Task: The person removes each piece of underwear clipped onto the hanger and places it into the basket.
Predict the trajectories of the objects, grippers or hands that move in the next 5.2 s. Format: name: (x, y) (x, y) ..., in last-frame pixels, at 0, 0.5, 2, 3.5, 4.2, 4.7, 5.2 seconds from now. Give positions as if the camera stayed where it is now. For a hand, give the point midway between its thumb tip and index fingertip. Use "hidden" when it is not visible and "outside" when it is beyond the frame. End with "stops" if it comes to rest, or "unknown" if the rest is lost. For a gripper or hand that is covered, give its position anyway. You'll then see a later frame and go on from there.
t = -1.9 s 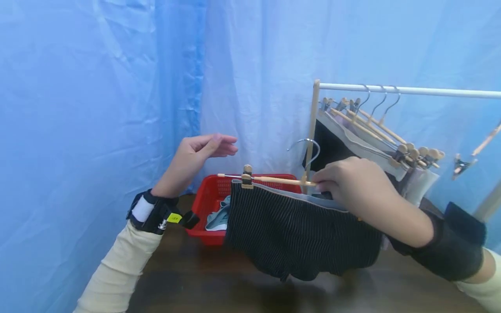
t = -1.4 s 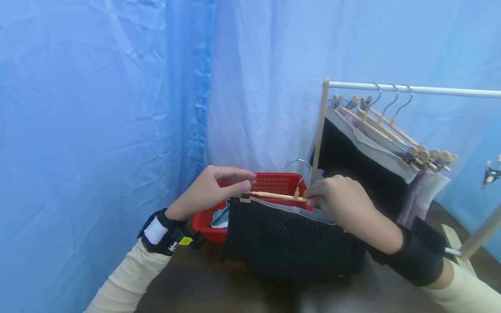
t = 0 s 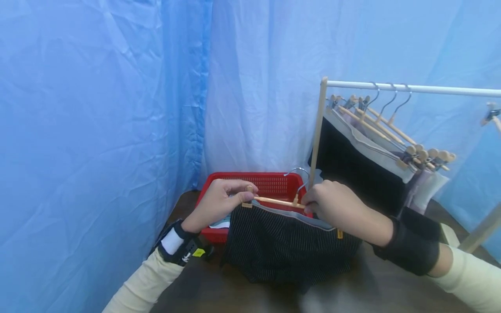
wooden clip hanger: (295, 204) (295, 204) (295, 198) (294, 198) (291, 200) (287, 200) (281, 200)
black pinstriped underwear: (291, 244) (292, 244) (298, 246) (306, 249) (315, 259) stops
left hand: (254, 193) (254, 192) (255, 193) (255, 189) (252, 192) (250, 186) (248, 181)
right hand: (299, 210) (299, 209) (299, 202) (299, 202) (297, 203) (292, 205) (286, 206)

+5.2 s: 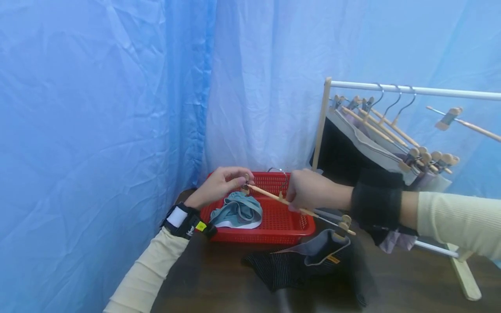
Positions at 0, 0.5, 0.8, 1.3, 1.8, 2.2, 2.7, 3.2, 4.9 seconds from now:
wooden clip hanger: (282, 200) (281, 202) (282, 196) (279, 194) (279, 197) (277, 198) (271, 196) stops
black pinstriped underwear: (313, 263) (310, 269) (306, 270) (306, 275) (310, 278) (309, 277) (306, 272) (306, 271) (314, 284)
left hand: (249, 181) (252, 173) (258, 174) (307, 233) (325, 249) (321, 248) (318, 241) (316, 237) (316, 238)
right hand: (287, 206) (284, 209) (284, 204) (282, 199) (281, 206) (279, 206) (273, 202) (273, 203) unknown

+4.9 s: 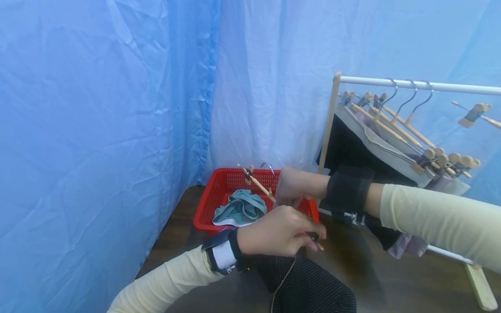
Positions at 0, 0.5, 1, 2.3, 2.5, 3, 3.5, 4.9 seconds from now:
wooden clip hanger: (271, 197) (274, 193) (277, 183) (296, 177) (305, 178) (346, 162) (404, 138) (444, 138)
black pinstriped underwear: (307, 287) (307, 287) (307, 287) (307, 287) (307, 287) (307, 287) (307, 287) (318, 285)
left hand: (319, 241) (324, 241) (324, 269) (306, 291) (305, 291) (305, 292) (304, 294) (304, 285)

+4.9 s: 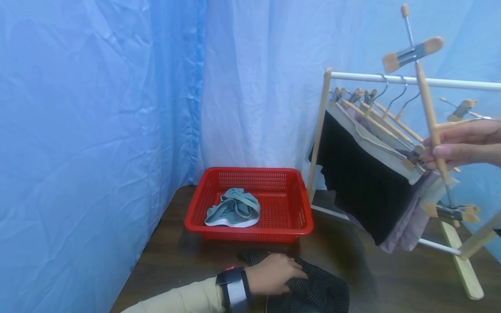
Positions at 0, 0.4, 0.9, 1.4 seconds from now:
wooden clip hanger: (434, 135) (425, 133) (400, 134) (379, 131)
black pinstriped underwear: (309, 287) (308, 287) (303, 284) (294, 276)
left hand: (297, 284) (298, 280) (293, 268) (285, 258)
right hand: (423, 141) (410, 147) (390, 148) (373, 146)

